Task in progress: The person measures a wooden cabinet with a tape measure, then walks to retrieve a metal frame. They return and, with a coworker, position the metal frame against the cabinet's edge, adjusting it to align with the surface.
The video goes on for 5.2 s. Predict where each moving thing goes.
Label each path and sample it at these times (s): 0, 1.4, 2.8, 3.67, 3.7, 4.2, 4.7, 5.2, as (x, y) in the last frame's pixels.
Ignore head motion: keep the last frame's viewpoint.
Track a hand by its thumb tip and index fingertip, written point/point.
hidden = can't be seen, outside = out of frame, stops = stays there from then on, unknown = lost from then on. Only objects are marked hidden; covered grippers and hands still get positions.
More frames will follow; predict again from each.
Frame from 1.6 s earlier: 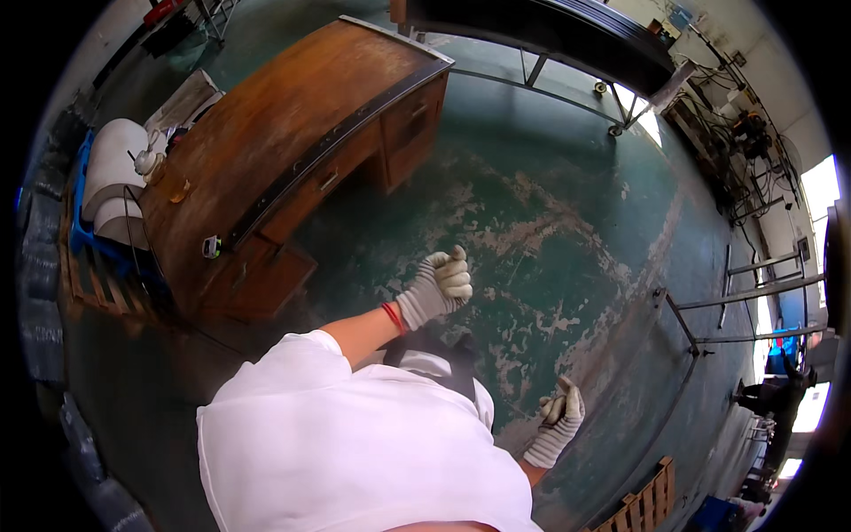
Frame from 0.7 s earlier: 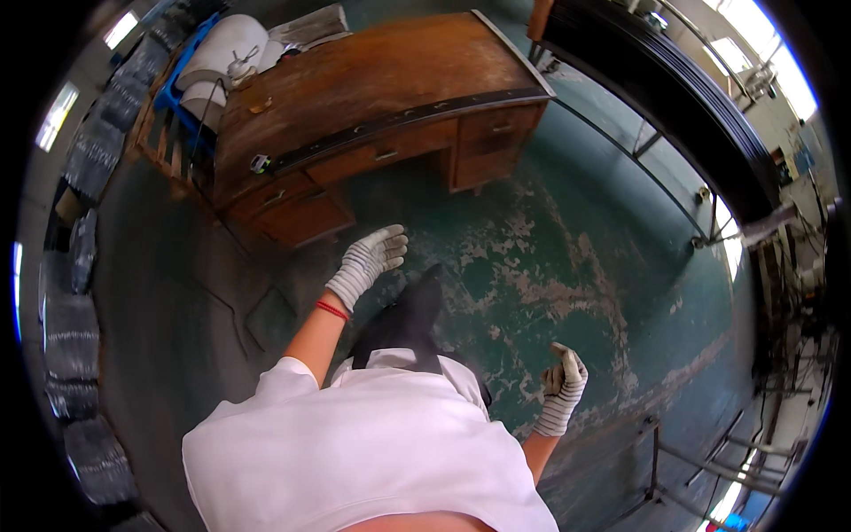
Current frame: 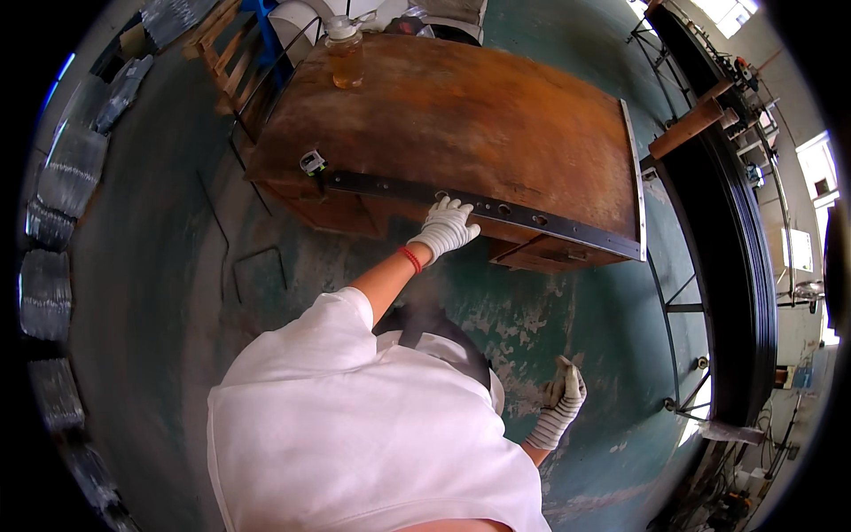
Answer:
green and silver tape measure: (312, 162) (308, 161) (438, 136) (471, 195) (471, 195) (457, 196) (463, 198) (478, 208)
left hand: (476, 229)/(466, 206) (317, 177)/(317, 160) (440, 147)/(443, 141) (463, 204)/(465, 199) (461, 205)/(462, 200) (445, 206)/(446, 203) (449, 198)/(452, 201) (459, 207)/(461, 208)
right hand: (575, 365)/(561, 359) (533, 209)/(523, 211) (452, 183)/(469, 175) (450, 213)/(473, 207) (450, 212)/(472, 206) (438, 214)/(460, 208) (449, 221)/(461, 207) (463, 233)/(472, 213)

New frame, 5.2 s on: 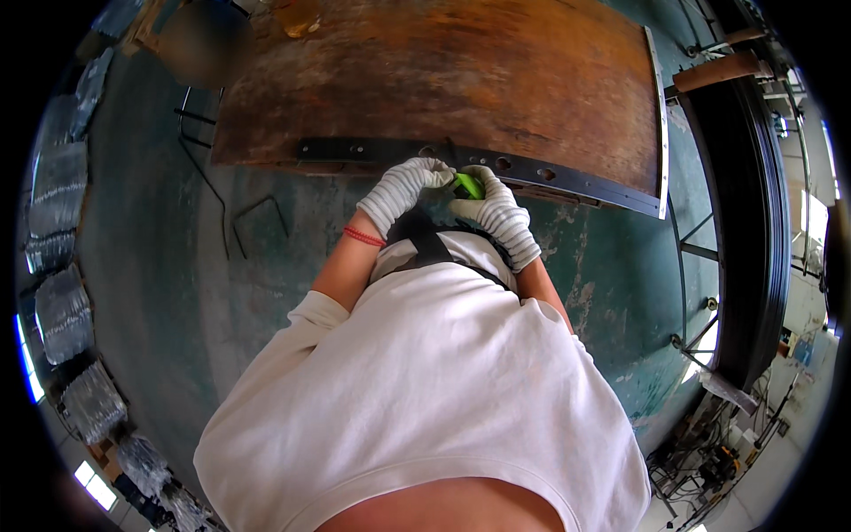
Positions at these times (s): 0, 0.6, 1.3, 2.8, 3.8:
green and silver tape measure: (467, 186) (483, 178) (511, 160) (497, 152) (520, 158)
left hand: (447, 174)/(450, 173) (462, 169)/(463, 167) (495, 146)/(516, 140) (489, 170)/(490, 145) (454, 171)/(450, 154)
right hand: (453, 205)/(465, 173) (466, 198)/(478, 166) (536, 158)/(497, 155) (495, 168)/(507, 139) (512, 168)/(523, 153)

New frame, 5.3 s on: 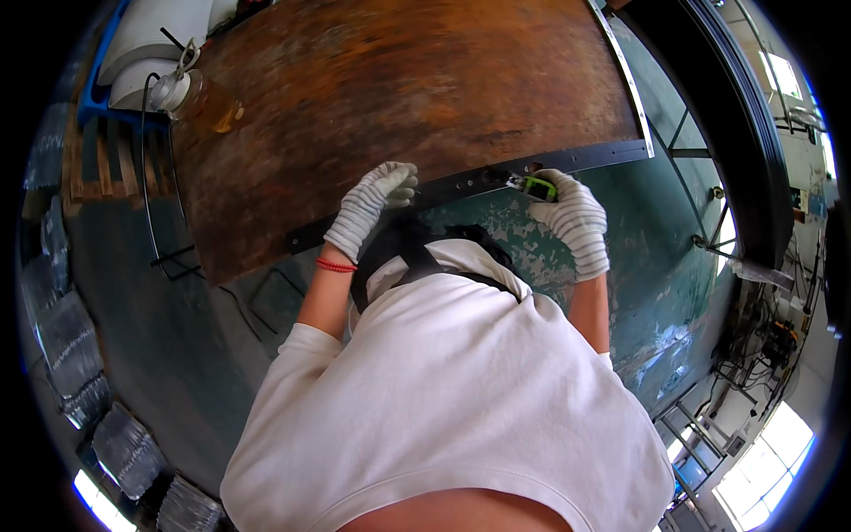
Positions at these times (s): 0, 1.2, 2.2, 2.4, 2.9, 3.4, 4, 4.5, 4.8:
green and silver tape measure: (537, 188) (453, 165) (502, 192) hidden hidden hidden hidden hidden hidden
left hand: (403, 168)/(412, 172) (402, 191)/(400, 165) (551, 232)/(559, 223) (594, 278)/(601, 271) (612, 348)/(613, 352) (567, 426)/(560, 425) outside/(397, 531) (384, 524)/(362, 512) outside
right hand: (535, 204)/(537, 177) (458, 182)/(459, 149) (601, 298)/(600, 285) (612, 337)/(612, 326) (568, 414)/(564, 410) (483, 472)/(488, 475) (350, 530)/(384, 529) (316, 492)/(329, 489) (285, 519)/(298, 517)

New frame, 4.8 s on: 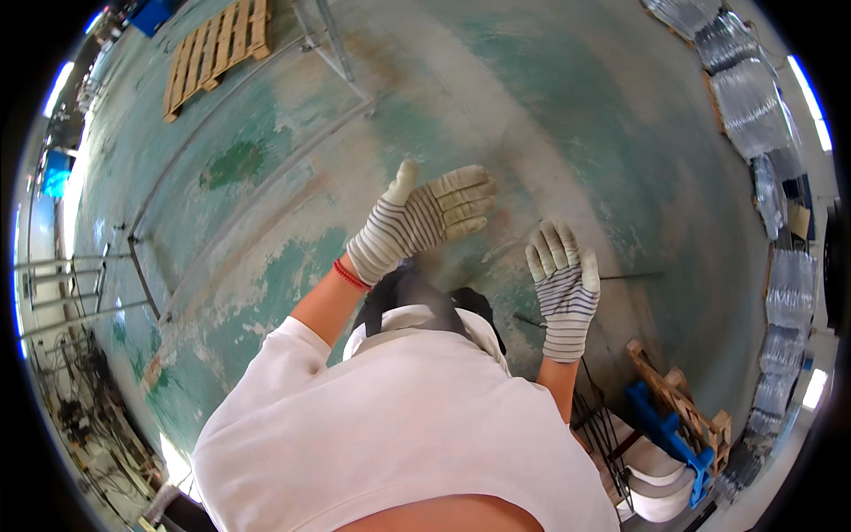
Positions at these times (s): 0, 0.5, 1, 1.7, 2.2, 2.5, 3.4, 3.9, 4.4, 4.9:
left hand: (405, 155)/(480, 175) (530, 71)/(570, 95) (516, 70)/(510, 87) outside/(402, 7) outside outside outside outside outside outside
right hand: (593, 251)/(559, 226) (650, 164)/(613, 137) (633, 113)/(636, 134) outside/(565, 11) outside outside outside outside outside outside

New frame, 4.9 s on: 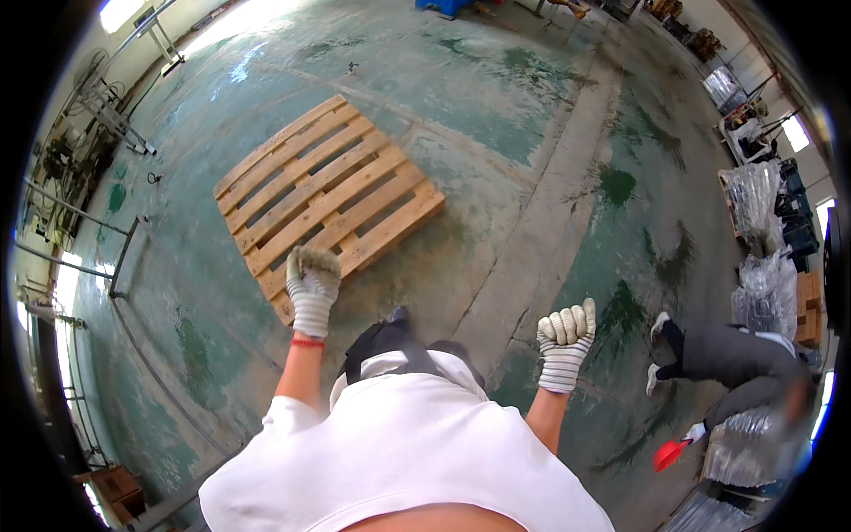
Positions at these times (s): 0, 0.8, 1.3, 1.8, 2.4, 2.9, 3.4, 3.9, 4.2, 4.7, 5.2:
left hand: (293, 253)/(300, 254) (427, 52)/(436, 50) (415, 28)/(412, 31) outside outside outside outside outside outside outside outside
right hand: (591, 300)/(583, 335) (578, 66)/(582, 65) outside outside outside outside outside outside outside outside outside

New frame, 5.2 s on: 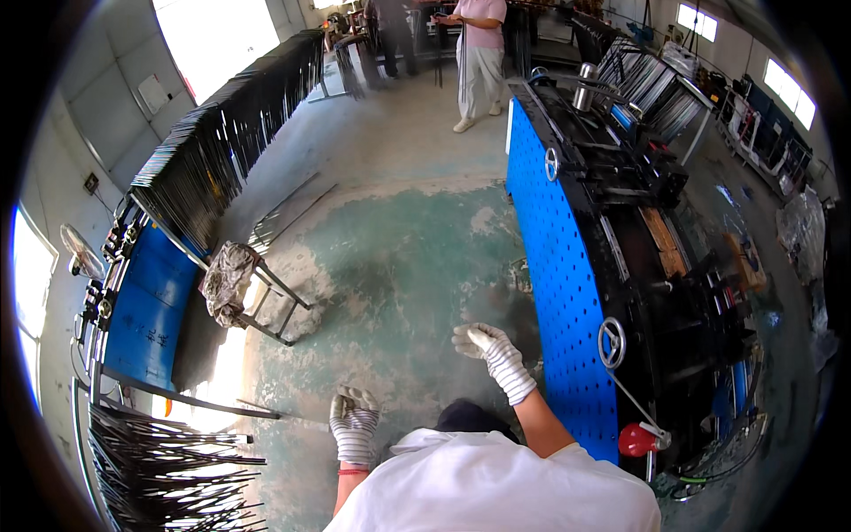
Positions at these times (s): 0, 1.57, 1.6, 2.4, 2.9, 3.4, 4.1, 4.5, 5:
left hand: (334, 397)/(337, 392) (364, 234)/(360, 240) (367, 231)/(362, 240) (473, 177)/(464, 185) (487, 145)/(476, 153) (503, 150)/(488, 153) (502, 158)/(506, 160) (532, 179)/(534, 179) (543, 348)/(539, 351)
right hand: (470, 329)/(461, 331) (495, 204)/(482, 208) (501, 200)/(487, 205) (587, 176)/(574, 180) (599, 167)/(587, 170) (615, 215)/(608, 211) (580, 229)/(572, 232) (513, 362)/(521, 347) (342, 460)/(352, 460)

